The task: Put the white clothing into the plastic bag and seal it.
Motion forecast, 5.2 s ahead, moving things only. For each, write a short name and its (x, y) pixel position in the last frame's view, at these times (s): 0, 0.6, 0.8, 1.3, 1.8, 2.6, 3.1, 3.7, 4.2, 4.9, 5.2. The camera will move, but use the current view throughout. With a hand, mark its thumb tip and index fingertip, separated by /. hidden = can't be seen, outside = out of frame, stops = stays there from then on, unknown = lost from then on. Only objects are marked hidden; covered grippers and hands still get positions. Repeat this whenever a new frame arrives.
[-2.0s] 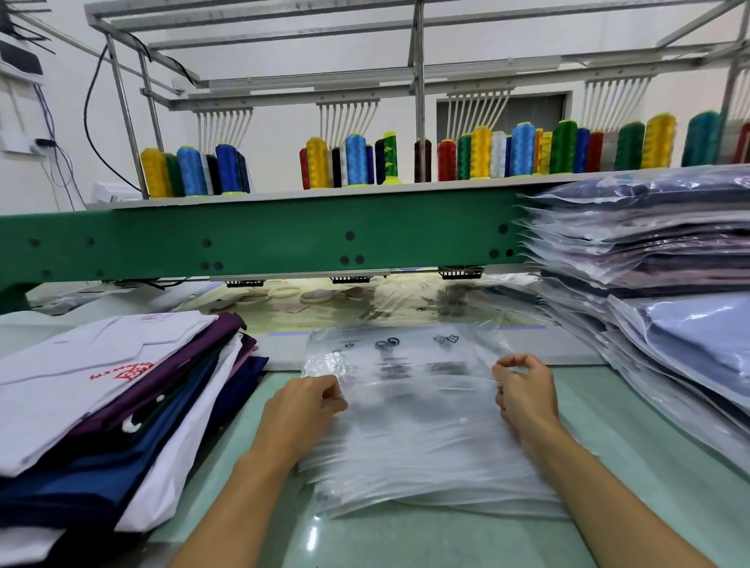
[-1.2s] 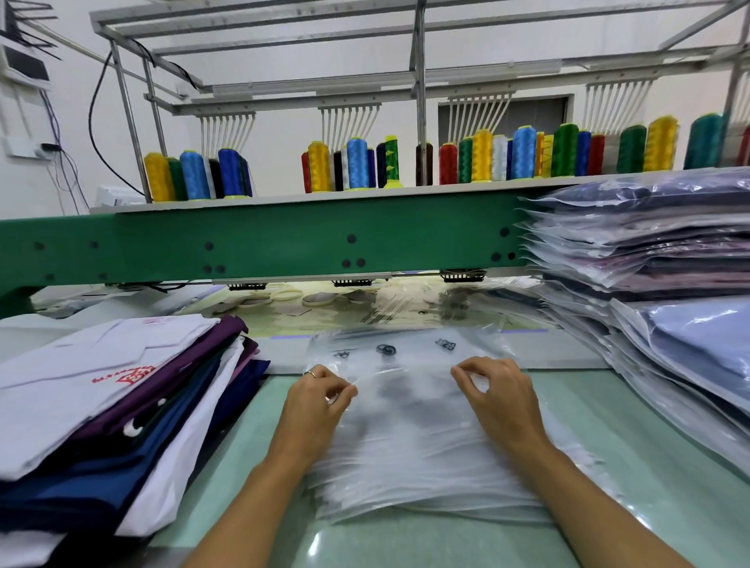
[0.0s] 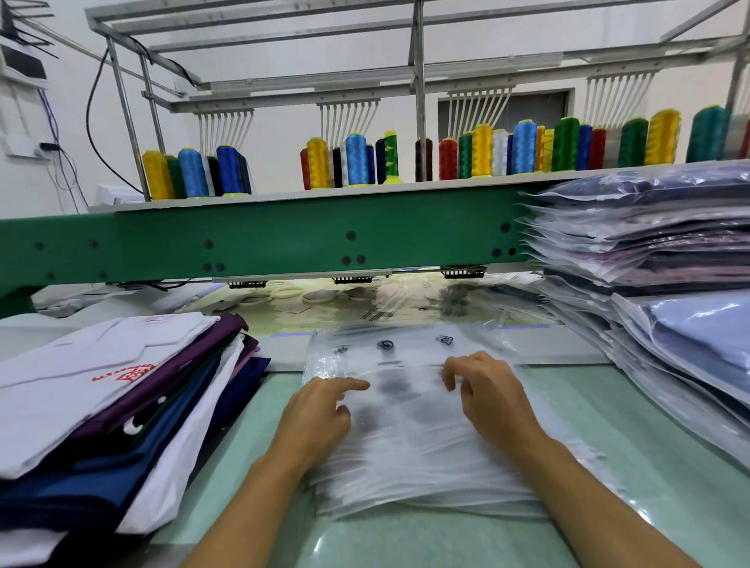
white folded shirt with red logo: (80, 375) (80, 375) (80, 375) (80, 375) (80, 375) (68, 378) (116, 388) (176, 382) (231, 345) (437, 328) (481, 337)
clear plastic zip bag: (408, 396) (404, 384) (406, 387) (409, 396) (404, 396) (404, 396) (404, 396) (404, 396) (404, 396) (404, 396) (428, 397)
left hand: (336, 406)/(366, 381) (305, 396)/(332, 358) (313, 406)/(343, 370) (360, 418)/(362, 395) (340, 387)/(336, 360) (107, 362)/(85, 360) (105, 329)/(91, 352) (87, 374)/(50, 376) (181, 310)/(195, 302) (366, 348)/(381, 339) (370, 419)/(370, 415)
right hand: (477, 387)/(450, 386) (487, 379)/(470, 351) (483, 388)/(469, 369) (489, 413)/(457, 396) (371, 364)/(357, 372) (146, 347)/(152, 353) (107, 330)/(101, 345) (184, 358)/(175, 327) (171, 257)/(159, 294) (432, 308)/(444, 303) (478, 325)/(484, 320)

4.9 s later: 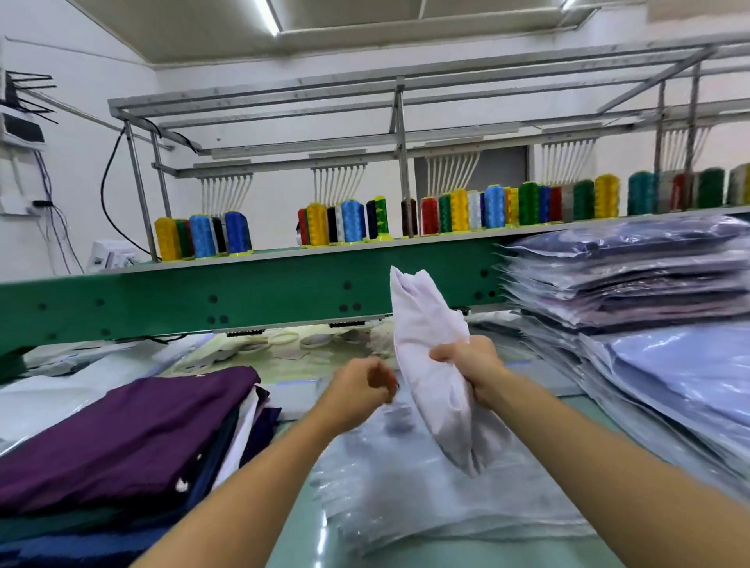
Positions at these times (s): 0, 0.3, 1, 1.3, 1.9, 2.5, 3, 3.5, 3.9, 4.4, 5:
white folded shirt with red logo: (436, 372) (476, 377) (465, 370) (474, 385) (473, 418) (479, 416) (449, 414) (429, 394) (418, 396) (425, 407) (416, 413)
clear plastic zip bag: (422, 457) (433, 436) (406, 425) (393, 423) (388, 395) (420, 401) (429, 398) (416, 388) (425, 401) (426, 410) (417, 415)
left hand: (380, 397)/(392, 388) (386, 461)/(384, 457) (378, 419)/(377, 411) (379, 395)/(384, 398) (439, 363)/(426, 385) (447, 366)/(441, 378) (478, 357)/(484, 353) (451, 380)/(465, 372) (442, 413)/(438, 396) (380, 455)/(378, 452) (351, 479)/(358, 471)
right hand: (434, 358)/(443, 352) (473, 371)/(477, 365) (481, 378)/(482, 377) (497, 397)/(505, 396) (485, 405)/(478, 407) (494, 422)/(501, 412) (448, 373)/(449, 357) (430, 382)/(426, 366) (441, 426)/(445, 400) (491, 440)/(503, 424) (512, 454)/(495, 457)

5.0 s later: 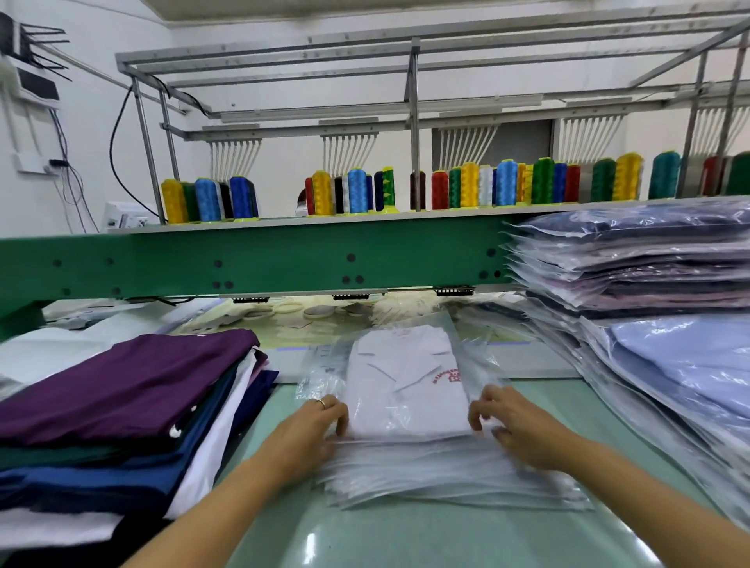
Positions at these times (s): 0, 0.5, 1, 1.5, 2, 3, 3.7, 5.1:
white folded shirt with red logo: (404, 384) (408, 390) (409, 395) (415, 404) (406, 398) (403, 394) (413, 391) (413, 393)
clear plastic zip bag: (405, 386) (406, 390) (409, 395) (415, 404) (406, 400) (403, 396) (413, 393) (413, 395)
left hand: (334, 441)/(342, 433) (325, 418)/(328, 432) (390, 340)/(388, 319) (388, 349)/(368, 341) (371, 357)/(358, 338) (339, 409)/(310, 399) (354, 414)/(359, 402) (355, 422)/(354, 403)
right hand: (495, 428)/(477, 430) (488, 405)/(488, 420) (403, 343)/(399, 323) (407, 345)/(421, 336) (429, 349)/(434, 327) (451, 402)/(463, 381) (372, 423)/(366, 419) (360, 435)/(354, 434)

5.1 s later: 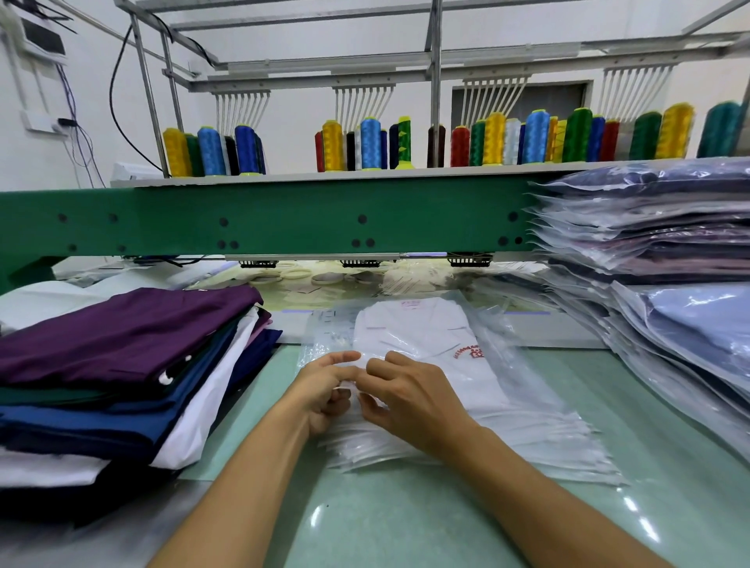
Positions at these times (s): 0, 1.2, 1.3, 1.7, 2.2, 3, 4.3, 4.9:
white folded shirt with red logo: (424, 351) (407, 345) (408, 343) (410, 341) (407, 339) (425, 316) (555, 277) outside
clear plastic zip bag: (424, 354) (407, 345) (408, 343) (409, 341) (407, 339) (424, 319) (554, 280) outside
left hand: (360, 380)/(360, 362) (329, 355)/(316, 354) (325, 354)/(316, 353) (308, 356)/(306, 350) (302, 359)/(303, 354) (402, 350)/(371, 347) (467, 280)/(455, 272) (700, 288)/(718, 295)
right hand: (365, 391)/(359, 389) (461, 382)/(477, 376) (472, 378)/(486, 374) (490, 363)/(509, 364) (486, 355)/(504, 358) (455, 360)/(471, 361) (658, 276)/(657, 265) outside

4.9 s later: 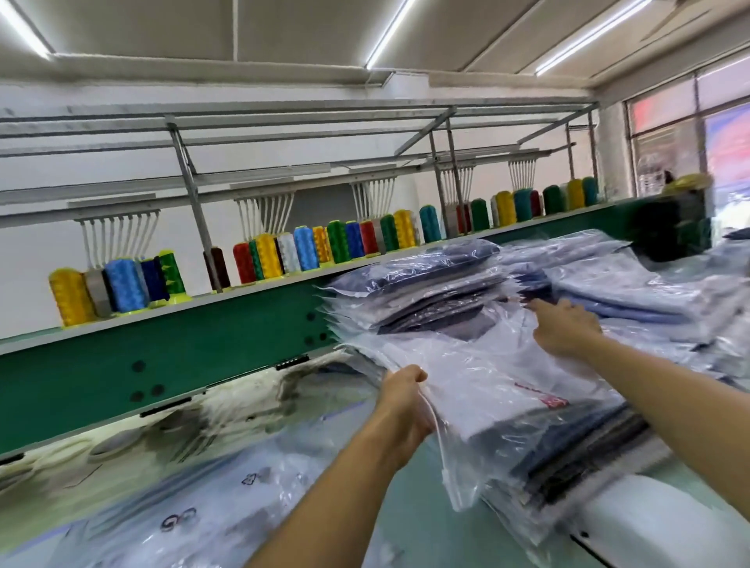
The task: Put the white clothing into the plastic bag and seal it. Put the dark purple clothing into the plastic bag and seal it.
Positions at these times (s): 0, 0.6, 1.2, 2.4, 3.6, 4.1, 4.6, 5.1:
white folded shirt with red logo: (480, 377) (518, 373) (513, 376) (427, 377) stops
clear plastic zip bag: (475, 386) (515, 376) (508, 381) (425, 380) stops
clear plastic zip bag: (217, 527) (217, 527) (217, 527) (217, 527) (204, 567) (184, 560) (202, 553) (206, 556)
left hand: (426, 381)/(441, 379) (462, 358)/(449, 313) (527, 373)/(480, 353) (306, 389)/(298, 386) outside (125, 565)/outside outside/(182, 547) (174, 556)/(164, 555)
right hand: (546, 322)/(535, 306) (526, 333)/(515, 311) (507, 344)/(502, 327) (322, 379)/(327, 384) (243, 524)/(250, 508) (253, 504)/(254, 485) (246, 508)/(233, 485) (244, 495)/(240, 493)

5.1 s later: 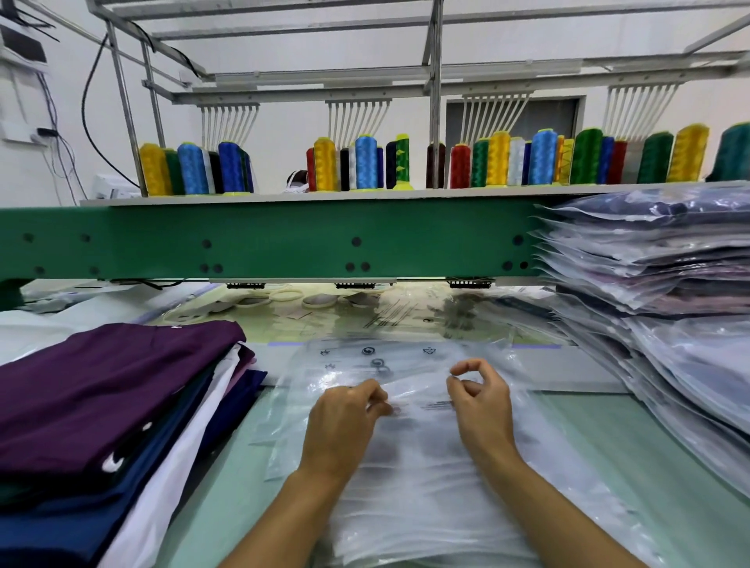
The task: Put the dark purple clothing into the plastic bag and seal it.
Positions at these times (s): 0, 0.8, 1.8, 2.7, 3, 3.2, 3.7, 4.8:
left hand: (393, 403)/(385, 398) (335, 402)/(335, 399) (338, 404)/(346, 399) (312, 409)/(348, 371) (312, 406)/(337, 338) (308, 404)/(338, 336) (334, 426)/(362, 384) (346, 405)/(334, 376)
right hand: (452, 382)/(453, 379) (503, 381)/(505, 380) (444, 388)/(448, 391) (480, 417)/(460, 353) (480, 404)/(473, 344) (475, 404)/(480, 351) (464, 416)/(442, 396) (379, 399)/(381, 378)

